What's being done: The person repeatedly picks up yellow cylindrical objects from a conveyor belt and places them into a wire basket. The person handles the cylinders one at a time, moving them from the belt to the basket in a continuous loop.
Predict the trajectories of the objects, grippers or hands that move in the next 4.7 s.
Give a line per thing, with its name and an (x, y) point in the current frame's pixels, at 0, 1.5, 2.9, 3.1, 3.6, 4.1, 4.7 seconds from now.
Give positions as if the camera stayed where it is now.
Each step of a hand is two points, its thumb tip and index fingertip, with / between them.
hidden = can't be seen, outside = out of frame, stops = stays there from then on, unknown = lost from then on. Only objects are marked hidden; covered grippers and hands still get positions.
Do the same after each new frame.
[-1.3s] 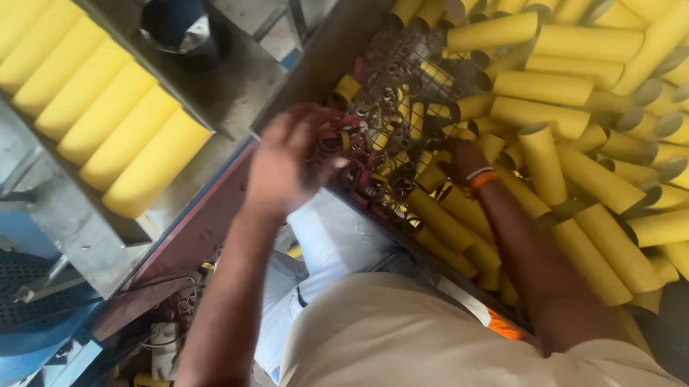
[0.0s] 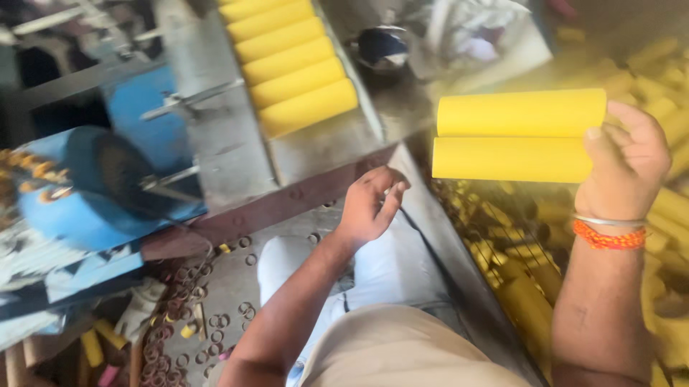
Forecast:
pair of yellow cardboard tubes: (519, 134) (296, 93) stops
pair of yellow cardboard tubes: hidden hidden (521, 126) (457, 130) (332, 125) (323, 128) (300, 91)
left hand: (399, 190)/(401, 188) (428, 190)/(434, 144) (399, 183)/(396, 183) (352, 186)/(342, 188) (343, 165)/(302, 100) (338, 159)/(315, 110) (471, 217)/(478, 185)
right hand: (588, 135)/(603, 112) (493, 239)/(503, 229) (597, 124)/(590, 103) (522, 101)/(529, 77) (364, 95)/(364, 80) (493, 155)/(498, 149) (486, 237)/(509, 224)

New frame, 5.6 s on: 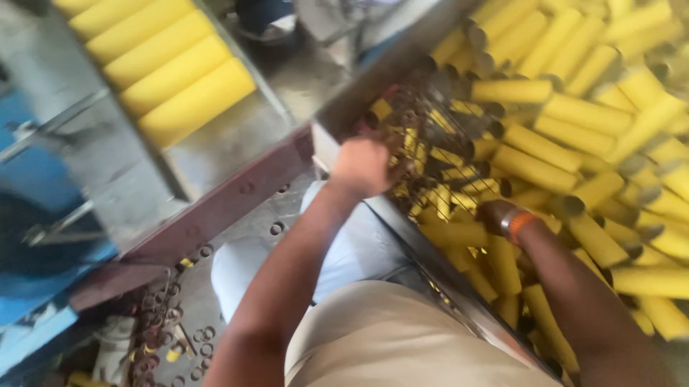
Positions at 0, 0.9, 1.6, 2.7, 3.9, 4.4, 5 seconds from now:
pair of yellow cardboard tubes: (452, 239) (266, 89) (219, 127) (155, 61) stops
pair of yellow cardboard tubes: hidden hidden hidden (519, 80) (234, 111) (225, 126) (179, 98)
left hand: (412, 163)/(394, 140) (225, 158)/(160, 126) (311, 137)/(275, 76) (414, 160)/(402, 135) (291, 145)/(218, 65) (268, 164)/(206, 101) (400, 186)/(393, 150)
right hand: (488, 222)/(480, 220) (325, 68)/(297, 37) (417, 150)/(411, 147) (524, 101)/(555, 83) (267, 66)/(260, 39) (366, 123)/(358, 113) (526, 174)/(557, 162)

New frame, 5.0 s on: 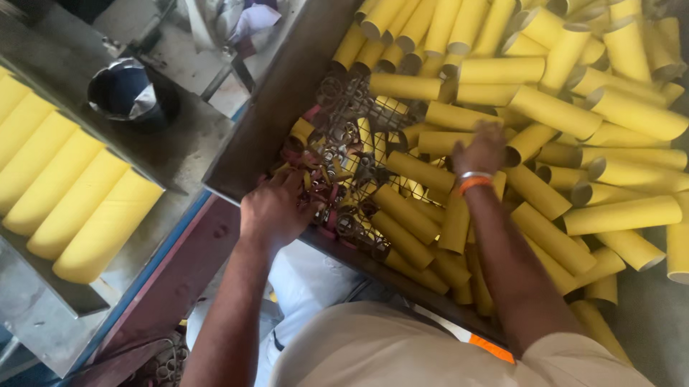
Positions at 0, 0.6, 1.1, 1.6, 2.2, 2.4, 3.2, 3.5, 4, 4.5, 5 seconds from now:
pair of yellow cardboard tubes: hidden (399, 173) (385, 126) (217, 115) (126, 205) (109, 207) (56, 180) stops
pair of yellow cardboard tubes: hidden hidden hidden hidden hidden hidden (405, 85) (399, 86) (331, 90) (129, 199) (129, 209)
left hand: (317, 206)/(300, 173) (313, 199)/(300, 170) (318, 200)/(292, 177) (204, 227)/(138, 213) (165, 243)/(82, 206) (165, 235)/(84, 198) (325, 184)/(308, 160) (319, 183)/(303, 162) (295, 210)/(275, 184) (177, 249)/(102, 238) (175, 234)/(103, 199)
right hand: (456, 138)/(480, 118) (417, 138)/(427, 126) (405, 118)/(411, 97) (248, 78)/(236, 36) (171, 142)/(159, 126) (310, 141)/(306, 131) (425, 87)/(445, 69) (426, 86)/(443, 68) (387, 72)/(395, 32) (163, 141)/(138, 120) (271, 143)/(263, 131)

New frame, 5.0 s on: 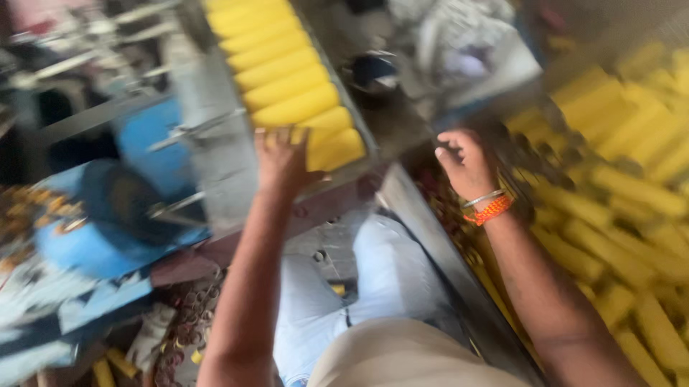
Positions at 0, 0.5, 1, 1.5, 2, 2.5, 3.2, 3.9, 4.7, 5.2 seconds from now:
pair of yellow cardboard tubes: (314, 141) (286, 114) stops
pair of yellow cardboard tubes: hidden (566, 254) (559, 261) (582, 255) (460, 164) (326, 151) (293, 132) stops
pair of yellow cardboard tubes: hidden hidden hidden hidden hidden hidden hidden (514, 255) (527, 182) (346, 161)
left hand: (330, 178)/(306, 123) (533, 348)/(557, 340) (532, 374)/(557, 366) (498, 357)/(522, 347) (371, 249)/(354, 231) (392, 369)/(411, 350) outside outside (407, 282)/(403, 280) (308, 203)/(265, 170)
right hand: (439, 155)/(440, 143) (547, 266)/(565, 258) (560, 274)/(590, 261) (614, 272)/(635, 264) (526, 149)/(539, 121) (363, 115)/(360, 100) (526, 244)/(530, 236) (477, 250)/(470, 243) (587, 169)/(580, 161) (385, 129)/(383, 109)

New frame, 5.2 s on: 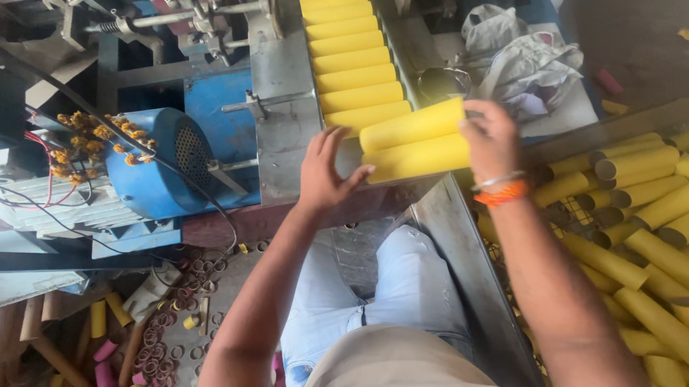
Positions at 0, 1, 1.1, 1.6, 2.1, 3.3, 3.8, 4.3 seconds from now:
pair of yellow cardboard tubes: (416, 142) (379, 109) stops
pair of yellow cardboard tubes: hidden (507, 228) (507, 230) (549, 202) (596, 204) (380, 148) (365, 129) (365, 129)
left hand: (372, 169)/(345, 128) (508, 234)/(509, 208) (509, 235)/(506, 209) (508, 233)/(500, 213) (515, 224)/(511, 193) (374, 175)/(356, 126) (490, 234)/(502, 200) (506, 253)/(504, 227)
right hand: (457, 125)/(460, 107) (499, 237)/(522, 232) (498, 241)/(524, 234) (536, 217)/(545, 218) (642, 235)/(650, 233) (457, 124)/(459, 119) (516, 278)/(521, 274) (495, 248)/(502, 239)

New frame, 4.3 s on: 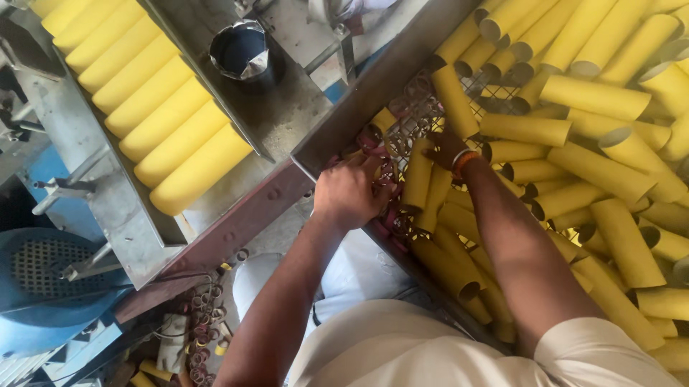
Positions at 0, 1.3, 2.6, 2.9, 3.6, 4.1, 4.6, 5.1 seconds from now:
pair of yellow cardboard tubes: (426, 185) (256, 144) (162, 145) stops
pair of yellow cardboard tubes: hidden hidden (452, 199) (465, 215) (412, 131) (306, 142) (206, 147) (196, 166)
left hand: (392, 188)/(379, 159) (185, 203)/(160, 191) (389, 184)/(383, 151) (388, 189)/(383, 157) (365, 184)/(343, 140) (289, 272)/(288, 271) (294, 321)/(286, 316) (283, 328)/(270, 314)
right hand: (422, 151)/(425, 137) (291, 92)/(282, 67) (453, 181)/(465, 158) (457, 175)/(449, 170) (479, 90)/(474, 76) (366, 94)/(358, 67) (234, 96)/(219, 78) (372, 95)/(379, 90)

